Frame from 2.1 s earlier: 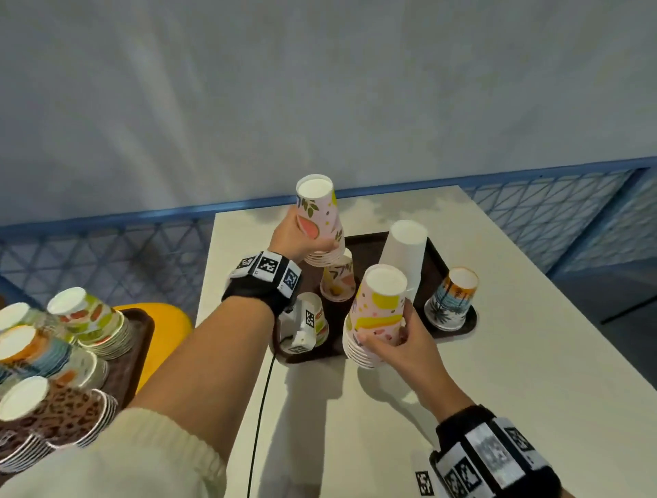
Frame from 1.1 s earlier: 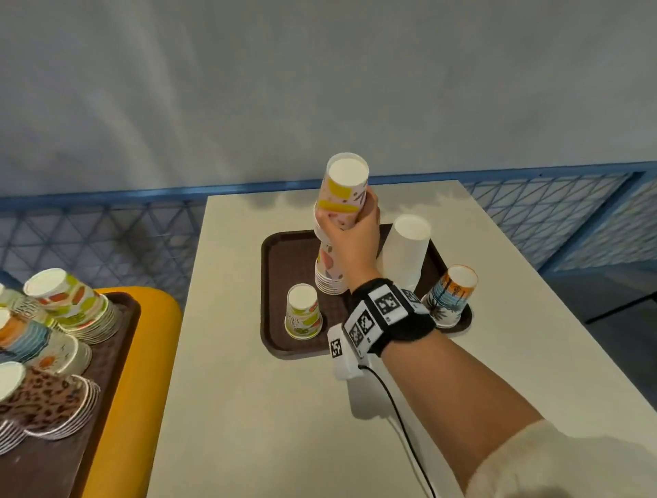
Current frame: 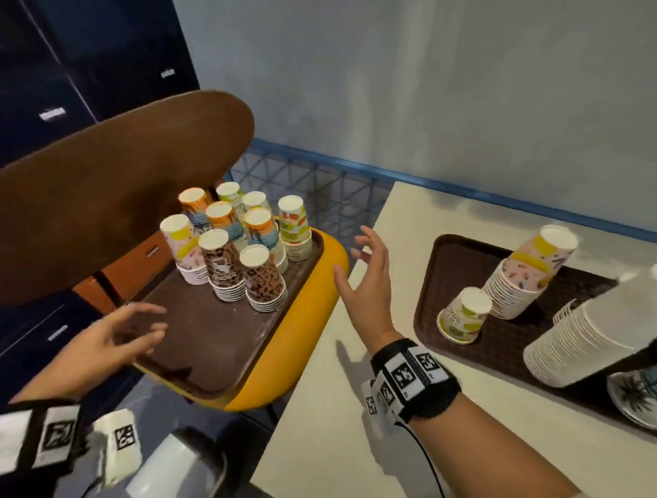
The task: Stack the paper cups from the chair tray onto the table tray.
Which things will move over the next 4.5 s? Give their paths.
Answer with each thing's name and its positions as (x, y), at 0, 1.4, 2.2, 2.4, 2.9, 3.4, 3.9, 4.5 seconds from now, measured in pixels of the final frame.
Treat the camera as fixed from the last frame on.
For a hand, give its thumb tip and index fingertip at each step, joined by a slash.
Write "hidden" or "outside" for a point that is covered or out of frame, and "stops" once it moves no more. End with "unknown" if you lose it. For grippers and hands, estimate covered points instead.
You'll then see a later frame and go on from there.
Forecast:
leopard-print cup stack: (222, 265) (254, 261) (540, 339) (572, 349) (595, 344) (654, 354) outside hidden
leopard-print cup stack: (263, 277) (294, 276) outside outside outside outside outside hidden

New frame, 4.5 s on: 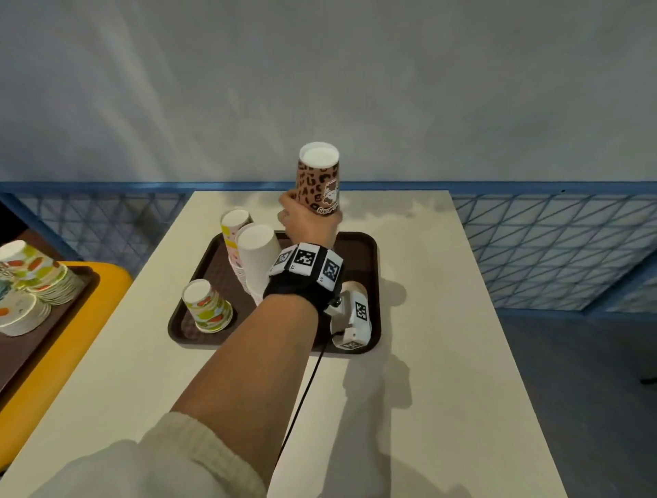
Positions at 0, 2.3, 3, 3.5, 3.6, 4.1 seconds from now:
pink fruit-print cup stack: outside outside outside outside outside (50, 298)
beach-print cup stack: outside outside outside outside outside (72, 319)

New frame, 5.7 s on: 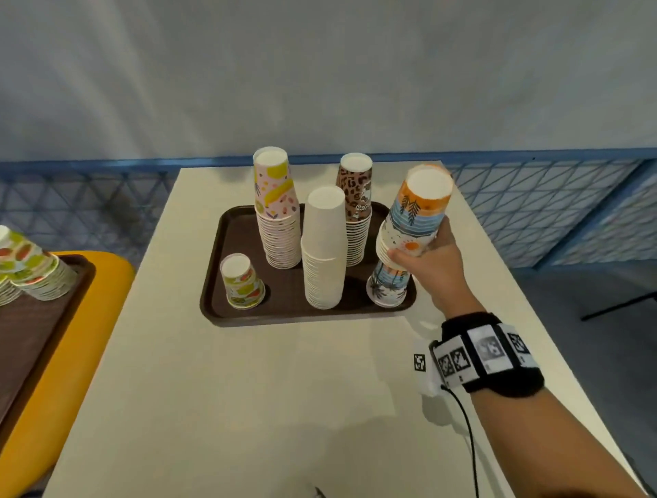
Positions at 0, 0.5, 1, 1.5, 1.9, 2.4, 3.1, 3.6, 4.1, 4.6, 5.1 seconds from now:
beach-print cup stack: (414, 218) (387, 256) (395, 265) (395, 265) (395, 265) (395, 265) (395, 265) (395, 265) (395, 265) (395, 265) hidden
beach-print cup stack: outside outside outside outside outside outside (10, 270) (79, 254) hidden hidden hidden
green summer-print cup stack: (31, 265) (31, 265) (31, 265) (31, 265) (22, 259) (16, 277) (133, 241) (239, 249) (238, 272) stops
right hand: (384, 256)/(414, 219) (372, 286)/(396, 255) (301, 274)/(332, 240) outside/(14, 228) outside/(24, 243) outside/(22, 268) (89, 278)/(137, 235) (210, 270)/(250, 240) unknown

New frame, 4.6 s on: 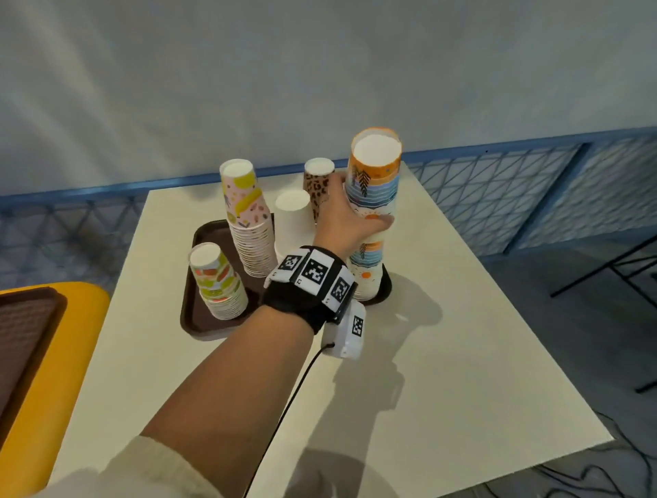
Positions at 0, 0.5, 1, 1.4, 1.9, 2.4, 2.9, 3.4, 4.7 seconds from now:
green summer-print cup stack: outside outside outside outside outside outside outside (91, 314) (200, 262)

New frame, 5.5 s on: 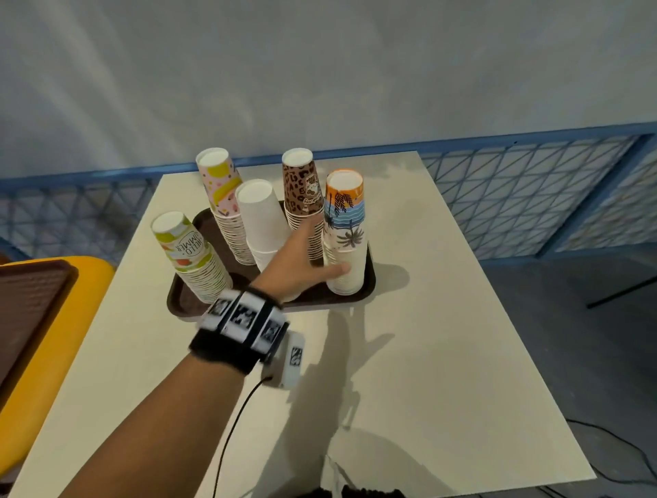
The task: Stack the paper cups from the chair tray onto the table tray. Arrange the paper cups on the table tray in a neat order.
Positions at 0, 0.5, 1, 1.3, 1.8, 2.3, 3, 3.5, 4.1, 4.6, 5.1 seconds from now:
green summer-print cup stack: outside outside outside outside hidden hidden hidden hidden hidden (174, 233) (174, 233)
plain white cup stack: (264, 226) (264, 226) (264, 226) (264, 226) (264, 226) (264, 226) (264, 226) (264, 226) (264, 226) (264, 226) (271, 237)

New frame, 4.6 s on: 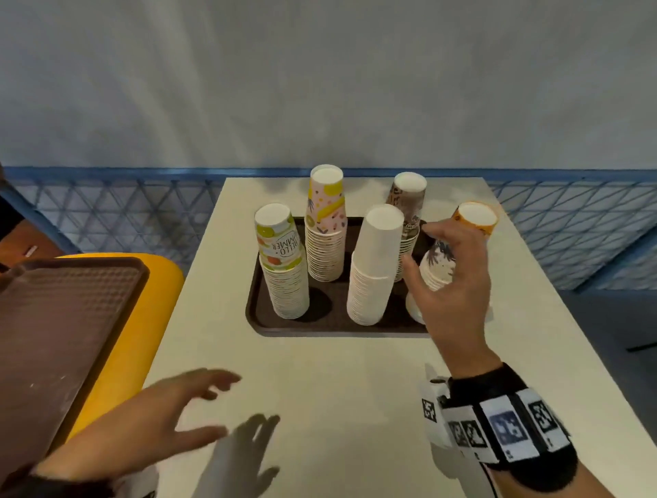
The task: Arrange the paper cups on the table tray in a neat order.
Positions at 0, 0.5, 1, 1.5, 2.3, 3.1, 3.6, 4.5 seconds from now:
pink fruit-print cup stack: (326, 211) (326, 211) (326, 211) (326, 211) (326, 211) (326, 211) (326, 211) (307, 180)
beach-print cup stack: (454, 249) (452, 253) (446, 231) (443, 225) (449, 206) stops
green summer-print cup stack: (281, 252) (281, 252) (281, 252) (281, 252) (281, 252) (278, 203) (274, 195) (276, 175)
plain white cup stack: (375, 264) (375, 262) (363, 238) (362, 233) (367, 224) (354, 211) (342, 229) (342, 229)

